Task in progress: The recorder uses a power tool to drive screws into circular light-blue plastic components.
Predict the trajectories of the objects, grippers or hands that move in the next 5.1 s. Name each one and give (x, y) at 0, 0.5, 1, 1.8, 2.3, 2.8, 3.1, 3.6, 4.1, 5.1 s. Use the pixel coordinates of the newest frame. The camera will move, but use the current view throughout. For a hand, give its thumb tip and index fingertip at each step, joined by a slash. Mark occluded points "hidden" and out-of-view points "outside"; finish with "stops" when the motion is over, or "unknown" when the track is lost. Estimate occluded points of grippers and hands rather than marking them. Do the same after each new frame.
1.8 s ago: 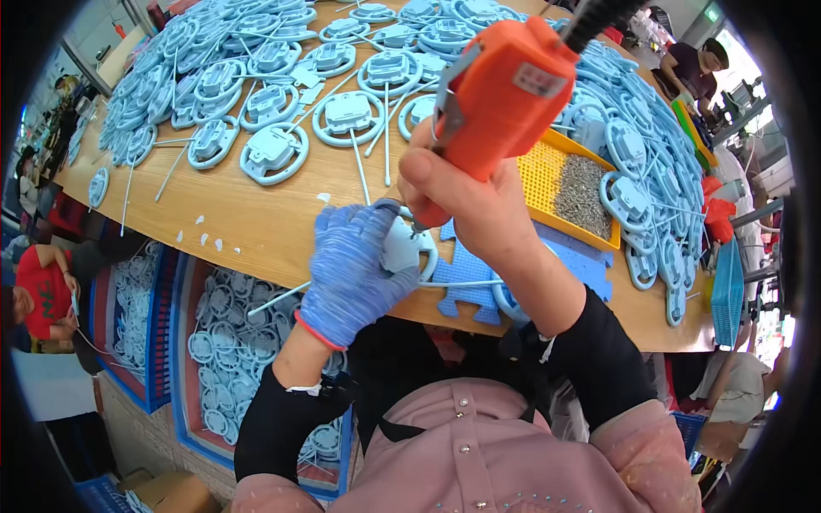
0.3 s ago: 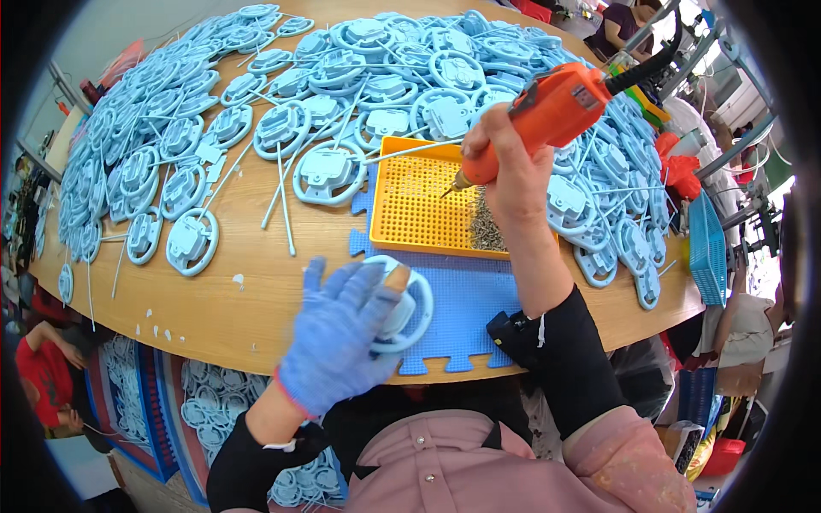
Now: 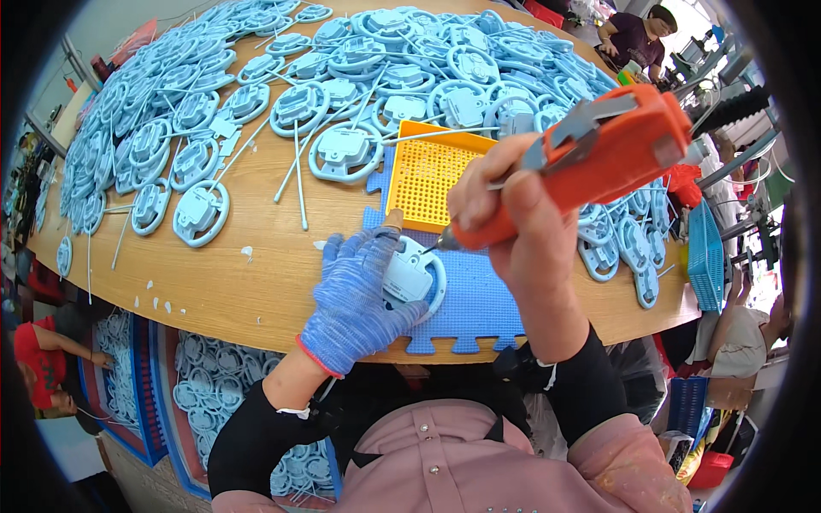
orange electric screwdriver: (577, 164) (532, 155) (595, 130) (541, 105) (562, 104) (587, 233) (584, 233) (565, 222) (606, 179) (538, 105)
light-blue plastic ring with stem: (408, 278) (398, 269) (254, 361) hidden hidden hidden hidden hidden hidden hidden
light-blue plastic ring with stem: (346, 151) (346, 151) (346, 151) (341, 174) (407, 293) (414, 279) (415, 278) (418, 292) hidden hidden
left hand: (423, 303)/(395, 237) (425, 299)/(403, 235) (281, 366)/(246, 317) (328, 189)/(345, 139) (427, 333)/(391, 274) (434, 314)/(394, 261) (437, 308)/(399, 266) (436, 300)/(429, 253) (306, 277)/(296, 217) (313, 105)/(293, 55)
right hand: (523, 171)/(493, 170) (426, 194)/(441, 198) (564, 122)/(540, 125) (494, 94)/(494, 103) (521, 88)/(510, 95) (532, 270)/(503, 231) (510, 269)/(501, 247) (441, 278)/(460, 245) (605, 203)/(561, 179) (486, 100)/(488, 108)

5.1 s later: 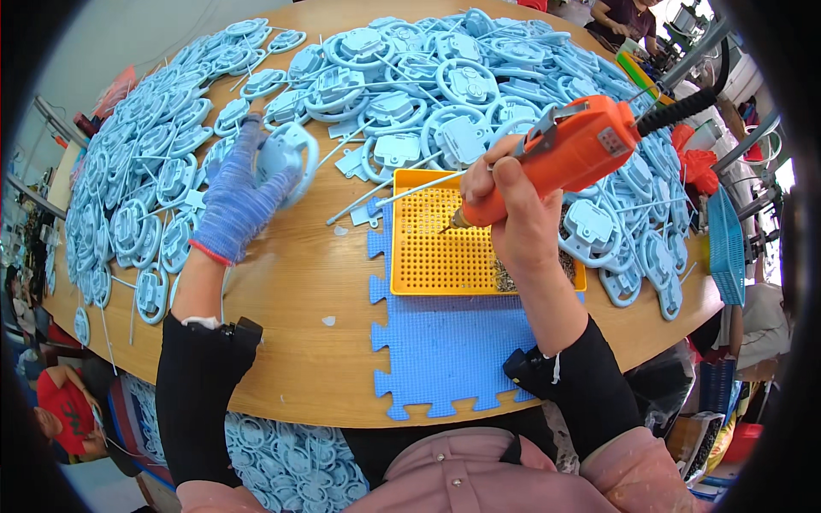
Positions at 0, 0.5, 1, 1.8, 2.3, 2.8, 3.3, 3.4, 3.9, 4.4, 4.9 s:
orange electric screwdriver: (554, 156) (552, 156) (648, 276) (627, 318) (608, 319) (557, 302) (635, 290) (651, 288) (700, 236) (699, 240) (685, 224)
light-blue plastic ring with stem: (285, 164) (437, 355) (443, 366) (443, 355) (442, 351) (449, 363) hidden hidden hidden hidden hidden
light-blue plastic ring with stem: hidden hidden hidden hidden hidden hidden hidden hidden hidden (342, 95) (347, 130)
left hand: (294, 170)/(262, 114) (452, 378)/(460, 312) (463, 332)/(448, 308) (457, 367)/(426, 317) (466, 369)/(427, 319) (469, 364)/(457, 317) (557, 454)/(572, 451) (566, 454)/(575, 452) (573, 446)/(581, 439) (331, 132)/(307, 88) (328, 152)/(344, 111)
right hand: (491, 160)/(494, 164) (497, 154)/(496, 154) (657, 273)/(578, 241) (572, 377)/(513, 303) (541, 382)/(503, 314) (461, 365)/(471, 334) (588, 345)/(552, 298) (616, 338)/(577, 294) (681, 245)/(662, 232) (701, 265)/(660, 229) (691, 248)/(648, 218)

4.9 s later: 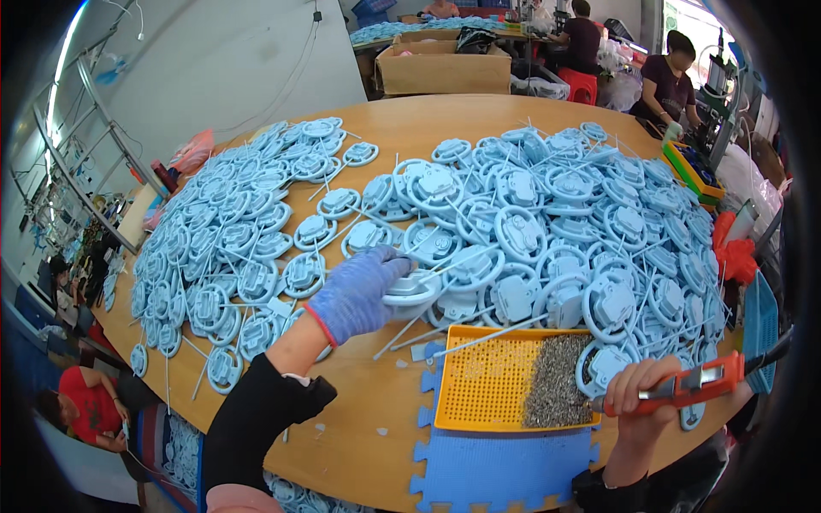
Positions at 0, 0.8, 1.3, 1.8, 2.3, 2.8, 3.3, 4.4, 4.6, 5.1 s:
orange electric screwdriver: (676, 387) (672, 385) (601, 357) (602, 339) (638, 386) (578, 482) (573, 483) (668, 417) stops
light-blue plastic ring with stem: (410, 287) (325, 426) (325, 426) (325, 426) (325, 426) (325, 426) (325, 426) (324, 410) (329, 411) (265, 417)
light-blue plastic ring with stem: hidden (454, 282) (365, 394) (468, 466) (481, 463) (479, 464) (481, 462) hidden hidden hidden
left hand: (394, 299)/(409, 262) (465, 286)/(471, 245) (351, 407)/(365, 381) (469, 487)/(488, 467) (486, 480)/(475, 430) (492, 478)/(473, 431) (492, 475)/(476, 431) (341, 427)/(310, 375) (342, 424)/(315, 369) (239, 434)/(273, 400)
right hand: (672, 413)/(648, 380) (658, 414)/(634, 376) (565, 374)/(550, 353) (568, 349)/(556, 339) (623, 422)/(583, 380) (529, 511)/(529, 470) (513, 512)/(521, 460) outside (397, 375)/(405, 362) (383, 364)/(388, 361)

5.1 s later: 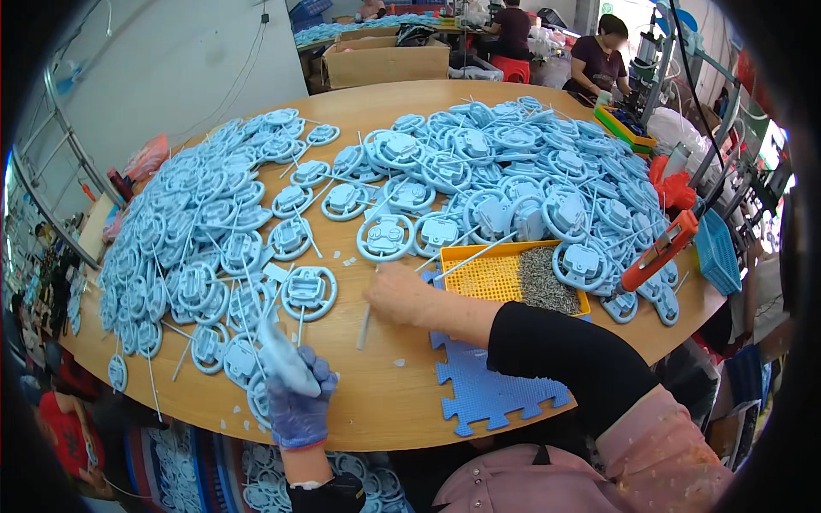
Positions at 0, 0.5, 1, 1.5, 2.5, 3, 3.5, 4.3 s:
light-blue plastic ring with stem: (287, 359) (319, 347) (312, 338) (330, 331) (428, 213) (419, 190) hidden hidden
light-blue plastic ring with stem: (386, 236) (386, 236) (386, 236) (386, 236) (386, 236) (353, 231) (345, 291) (314, 301)
small light-blue cover plate: hidden (374, 342) (363, 343) (341, 327) hidden hidden hidden hidden
left hand: (263, 383)/(291, 343) (306, 356)/(299, 335) (302, 340)/(297, 323) (327, 334)/(323, 314) (395, 274)/(364, 239) (357, 242)/(363, 234) (329, 295)/(360, 294) (322, 303)/(311, 280)
right hand: (385, 302)/(388, 300) (393, 337)/(384, 330) (388, 344)/(369, 333) (367, 346)/(345, 330) (437, 229)/(447, 209) (417, 209)/(411, 184) (469, 150)/(461, 151) (349, 284)/(347, 263)

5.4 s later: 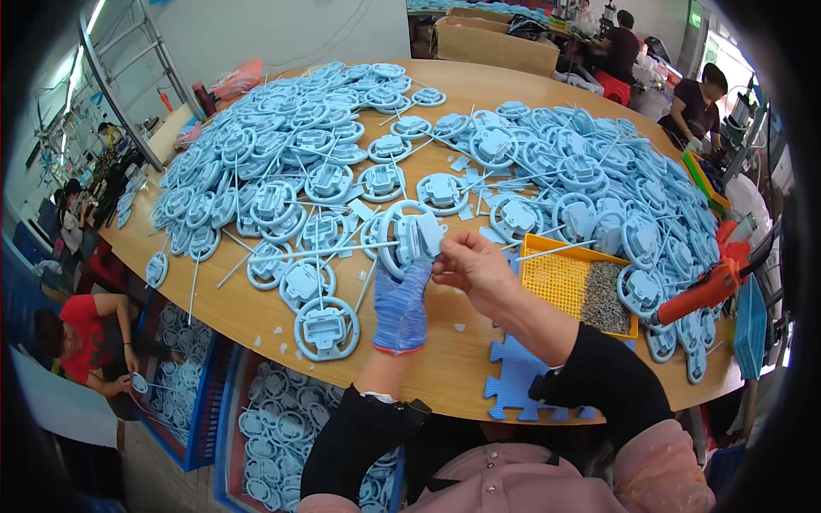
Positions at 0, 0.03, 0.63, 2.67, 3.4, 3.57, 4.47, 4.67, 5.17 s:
light-blue plastic ring with stem: (409, 240) (410, 240) (420, 254) (474, 280) stops
light-blue plastic ring with stem: (443, 192) (443, 192) (443, 192) (397, 267) (411, 265) (422, 270) (447, 268) (463, 259) hidden
small light-blue cover plate: (430, 235) (428, 236) (424, 254) hidden hidden hidden hidden hidden hidden
small light-blue cover plate: hidden hidden hidden hidden (422, 261) (430, 263) (447, 262) (462, 254) hidden
left hand: (424, 259)/(411, 235) (426, 259)/(413, 238) (434, 267)/(414, 234) (390, 258)/(400, 253) (404, 262)/(407, 239) (435, 288)/(426, 250) (455, 283)/(432, 243) (477, 271)/(442, 230) (337, 333)/(289, 287)
right hand: (447, 236)/(448, 240) (443, 241)/(444, 245) (439, 249)/(438, 243) (473, 234)/(473, 228) (435, 279)/(426, 267) (448, 293)/(440, 281) (462, 265)/(461, 261) (474, 254)/(476, 250) (451, 218)/(449, 207)

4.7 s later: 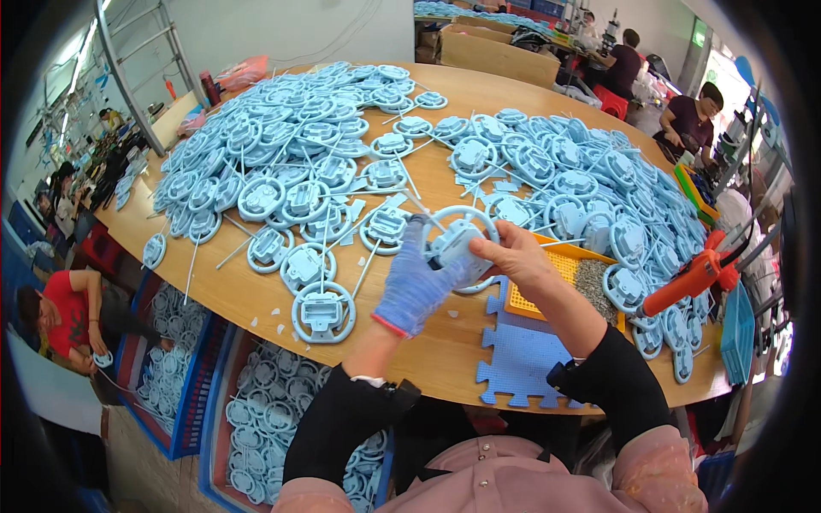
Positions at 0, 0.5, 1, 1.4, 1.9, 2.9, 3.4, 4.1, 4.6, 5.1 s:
light-blue plastic ring with stem: (323, 313) (324, 309) (309, 277) (363, 261) (403, 263) hidden hidden hidden hidden hidden
light-blue plastic ring with stem: (473, 158) (473, 158) (473, 158) (473, 158) (473, 158) (473, 158) (470, 152) (471, 170) (453, 251) (465, 267)
small light-blue cover plate: hidden hidden hidden (397, 216) (408, 257) hidden hidden hidden hidden hidden
small light-blue cover plate: hidden hidden hidden hidden hidden (500, 188) (506, 182) (518, 171) (465, 255) (462, 265)
left hand: (473, 256)/(440, 220) (334, 316)/(289, 270) (301, 281)/(295, 256) (352, 248)/(352, 236) (398, 260)/(380, 228) (518, 224)/(509, 197) (511, 154)/(502, 130) (475, 164)/(462, 149) (458, 262)/(420, 224) (478, 280)/(435, 231)
right hand: (470, 240)/(471, 239) (448, 210)/(446, 201) (408, 206)/(404, 199) (418, 218)/(407, 206) (431, 257)/(432, 222) (502, 184)/(498, 179) (495, 197)/(492, 195) (526, 171)/(524, 177) (475, 264)/(476, 266) (480, 273)/(476, 264)

